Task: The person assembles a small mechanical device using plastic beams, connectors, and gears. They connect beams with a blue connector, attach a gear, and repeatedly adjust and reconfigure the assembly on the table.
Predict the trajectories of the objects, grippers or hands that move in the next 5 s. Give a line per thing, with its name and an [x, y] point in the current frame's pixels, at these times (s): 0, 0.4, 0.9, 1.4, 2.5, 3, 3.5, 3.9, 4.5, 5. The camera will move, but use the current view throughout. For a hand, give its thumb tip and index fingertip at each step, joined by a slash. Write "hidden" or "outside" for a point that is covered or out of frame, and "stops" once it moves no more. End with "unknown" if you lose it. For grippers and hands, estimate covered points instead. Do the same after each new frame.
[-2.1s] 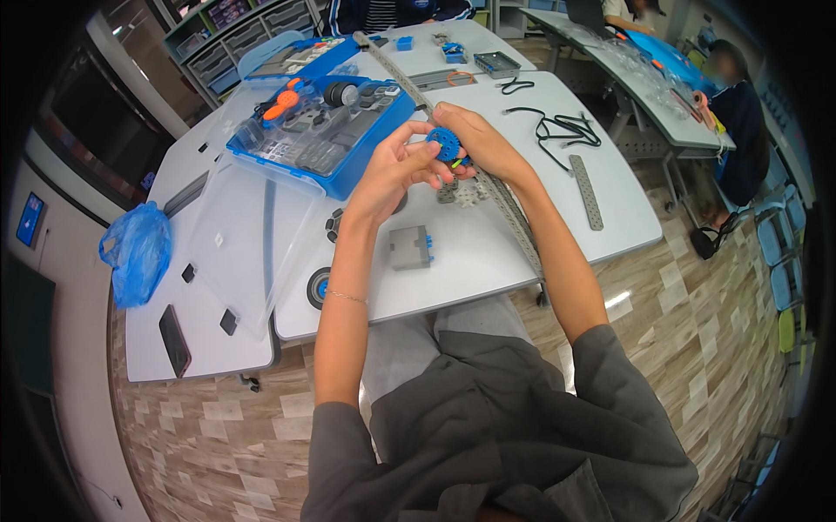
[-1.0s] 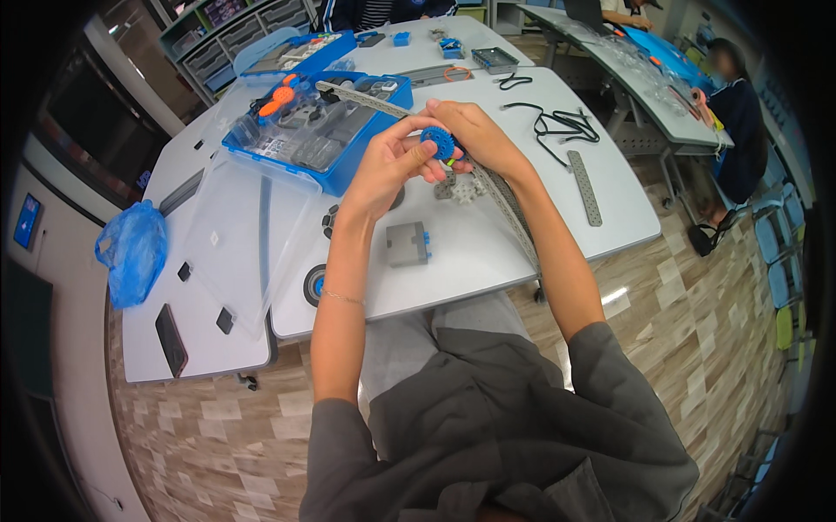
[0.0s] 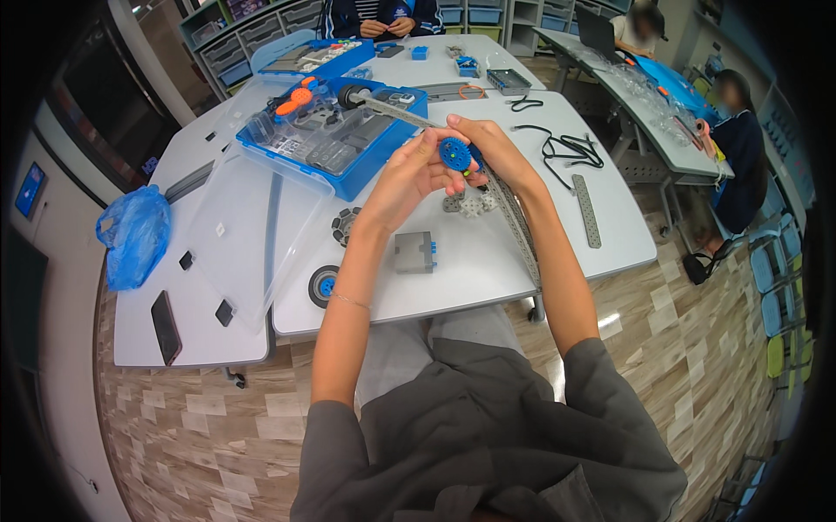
grey beam assembly with green shafts: [481, 163] [470, 166] [465, 175] [558, 137] [488, 178] [490, 176] [487, 180] [488, 179] [486, 182] [484, 185]
blue gear: [453, 154] [442, 157] [428, 157] hidden [435, 147] [442, 142] [450, 150] [449, 152] [449, 159] [449, 165]
blue gear: hidden hidden hidden [553, 105] [473, 154] [476, 152] [472, 163] [473, 164] [470, 167] [468, 172]
left hand: [441, 134]/[462, 142] [465, 152]/[456, 150] [446, 154]/[438, 151] [303, 160]/[299, 165] [423, 126]/[450, 132] [439, 138]/[436, 128] [443, 143]/[441, 139] [443, 141]/[441, 143] [444, 147]/[447, 145] [443, 150]/[445, 151]
right hand: [453, 118]/[458, 153] [450, 127]/[449, 152] [438, 127]/[438, 152] [537, 76]/[520, 94] [462, 131]/[457, 140] [459, 132]/[453, 140] [453, 141]/[452, 140] [454, 145]/[454, 147] [454, 151]/[453, 154] [450, 155]/[451, 157]

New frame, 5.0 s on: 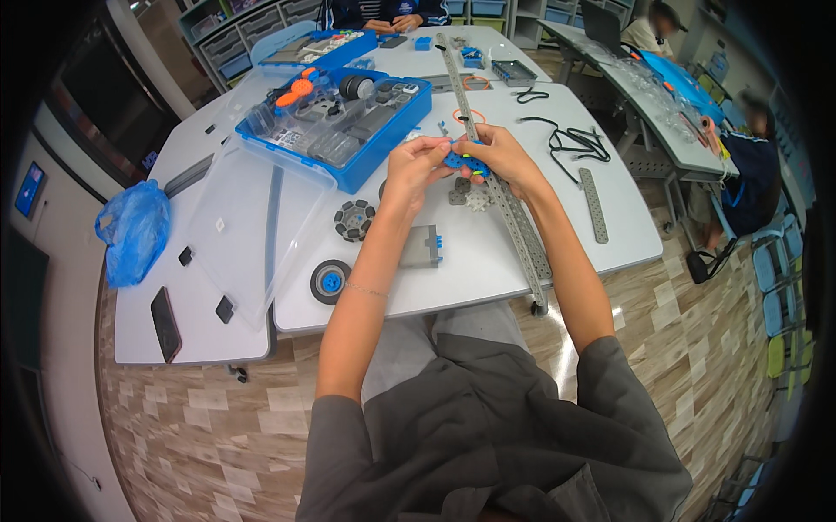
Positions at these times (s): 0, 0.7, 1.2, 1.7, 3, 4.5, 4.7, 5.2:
blue gear: [455, 158] [453, 156] [454, 165] [461, 145] [445, 136] [450, 153] [451, 155] [445, 133]
blue gear: [474, 164] [473, 162] [474, 166] [486, 151] [483, 159] [476, 163] [479, 164] [490, 150]
left hand: [448, 142]/[450, 143] [447, 143]/[449, 145] [451, 147]/[449, 150] [450, 136]/[455, 138] [439, 124]/[452, 133] [448, 129]/[458, 148] [450, 134]/[460, 151] [429, 121]/[440, 140]
right hand: [456, 147]/[457, 149] [457, 143]/[458, 151] [456, 148]/[458, 156] [466, 136]/[467, 146] [461, 134]/[458, 140] [456, 140]/[455, 152] [456, 141]/[458, 155] [472, 123]/[468, 143]

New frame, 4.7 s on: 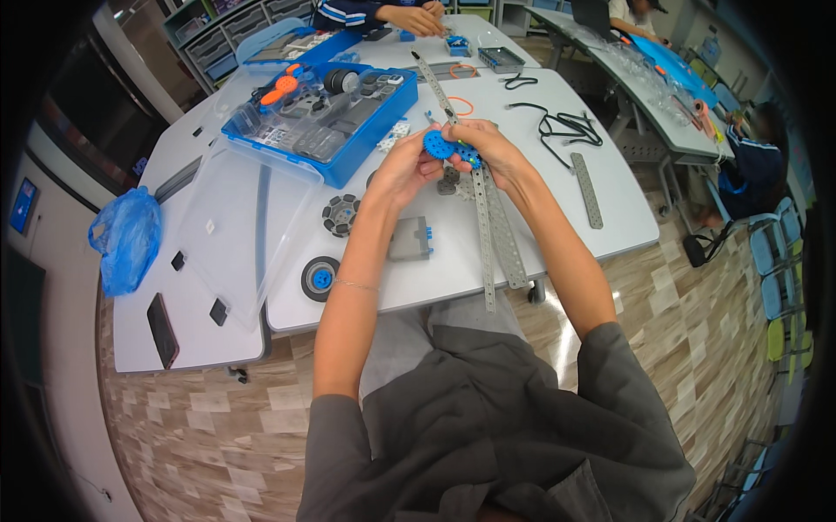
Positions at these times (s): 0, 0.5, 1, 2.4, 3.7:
grey beam assembly with green shafts: [478, 177] [515, 164] [542, 169] [533, 177] [533, 177]
blue gear: [438, 145] [437, 120] [422, 117] [446, 121] [449, 118]
blue gear: [466, 153] [482, 136] [529, 146] [536, 144] [536, 144]
left hand: [436, 123]/[447, 140] [414, 111]/[426, 130] [412, 116]/[422, 126] [438, 124]/[441, 124] [430, 126]/[436, 126]
right hand: [443, 130]/[445, 144] [458, 111]/[455, 132] [514, 119]/[524, 132] [451, 134]/[449, 126] [454, 126]/[448, 121]

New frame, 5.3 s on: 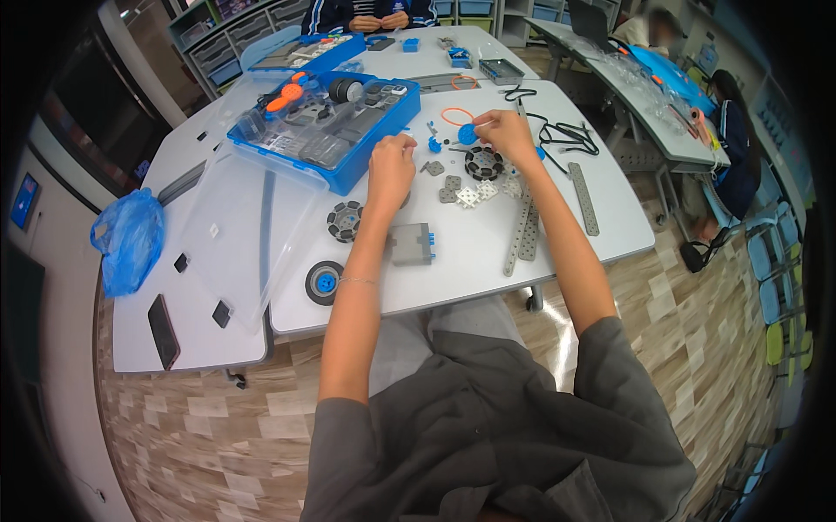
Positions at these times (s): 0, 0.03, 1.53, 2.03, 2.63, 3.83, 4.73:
grey beam assembly with green shafts: [530, 193] [530, 193] [530, 193] [532, 167] [514, 104] [465, 180] [407, 318]
blue gear: [468, 134] [467, 131] [488, 124] stops
blue gear: [539, 153] [539, 153] [539, 153] [535, 147] [510, 87] [471, 145] [481, 259]
left hand: [410, 150]/[413, 146] [408, 149]/[412, 146] [356, 109]/[410, 82] [362, 107]/[422, 85] [421, 108]/[457, 105] [458, 125]/[480, 146] [468, 235]/[470, 266]
right hand: [478, 130]/[476, 125] [478, 128]/[476, 123] [610, 98]/[562, 84] [539, 157]/[549, 150] [521, 118]/[521, 103] [484, 168]/[480, 136] [508, 299]/[484, 249]

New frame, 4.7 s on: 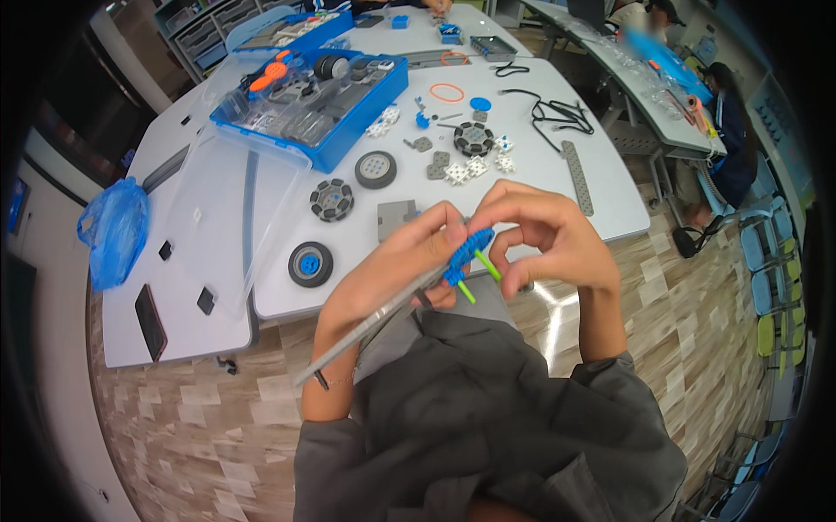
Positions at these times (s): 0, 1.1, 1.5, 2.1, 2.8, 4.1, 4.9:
grey beam assembly with green shafts: [392, 308] [402, 337] [406, 354] [410, 383] [398, 404] [452, 158] [453, 177]
blue gear: [472, 245] [474, 286] [501, 316] [504, 353] [480, 380] [437, 75] [434, 101]
left hand: [457, 219]/[459, 251] [436, 247]/[447, 272] [464, 266]/[467, 288] [470, 306]/[469, 315] [457, 339]/[458, 344] [421, 80]/[428, 88] [425, 110]/[425, 107]
right hand: [500, 288]/[474, 233] [468, 298]/[469, 277] [493, 330]/[499, 310] [499, 365]/[507, 339] [486, 379]/[471, 377] [433, 76]/[429, 58] [435, 103]/[438, 94]

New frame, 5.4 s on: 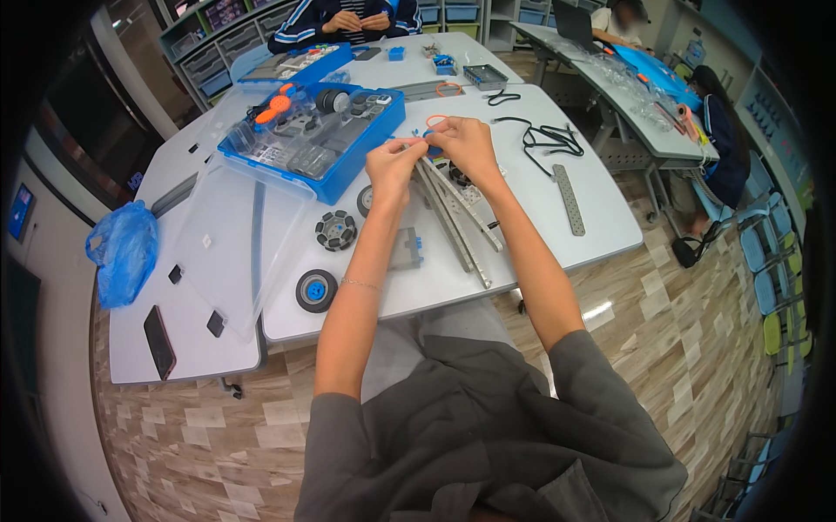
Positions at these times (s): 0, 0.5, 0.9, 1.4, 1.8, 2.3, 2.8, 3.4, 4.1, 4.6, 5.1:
grey beam assembly with green shafts: [451, 206] [439, 209] [449, 211] [472, 205] [464, 215] [453, 202] [454, 196] [455, 195] [449, 192] [450, 198] [436, 197]
blue gear: [473, 133] [473, 133] [473, 133] [473, 133] [473, 133] [473, 133] [473, 133] [465, 127] [490, 123] [490, 120] [495, 129]
blue gear: [430, 136] [422, 138] [423, 140] [430, 133] [505, 97] [458, 127] [475, 132] [467, 124] [492, 119] stops
left hand: [422, 146]/[422, 143] [410, 142]/[417, 142] [422, 142]/[413, 145] [429, 147]/[423, 156] [414, 144]/[408, 155] [404, 139]/[396, 156] [401, 144]/[401, 153] [398, 144]/[405, 152] [393, 144]/[397, 156] [395, 144]/[401, 157] [380, 147]/[381, 160]
right hand: [430, 139]/[431, 136] [429, 161]/[421, 130] [428, 150]/[430, 133] [440, 142]/[444, 138] [499, 102]/[502, 103] [467, 121]/[467, 122] [481, 126]/[485, 124] [463, 134]/[473, 122] [483, 128]/[494, 115] [482, 123]/[493, 112] [488, 165]/[490, 163]

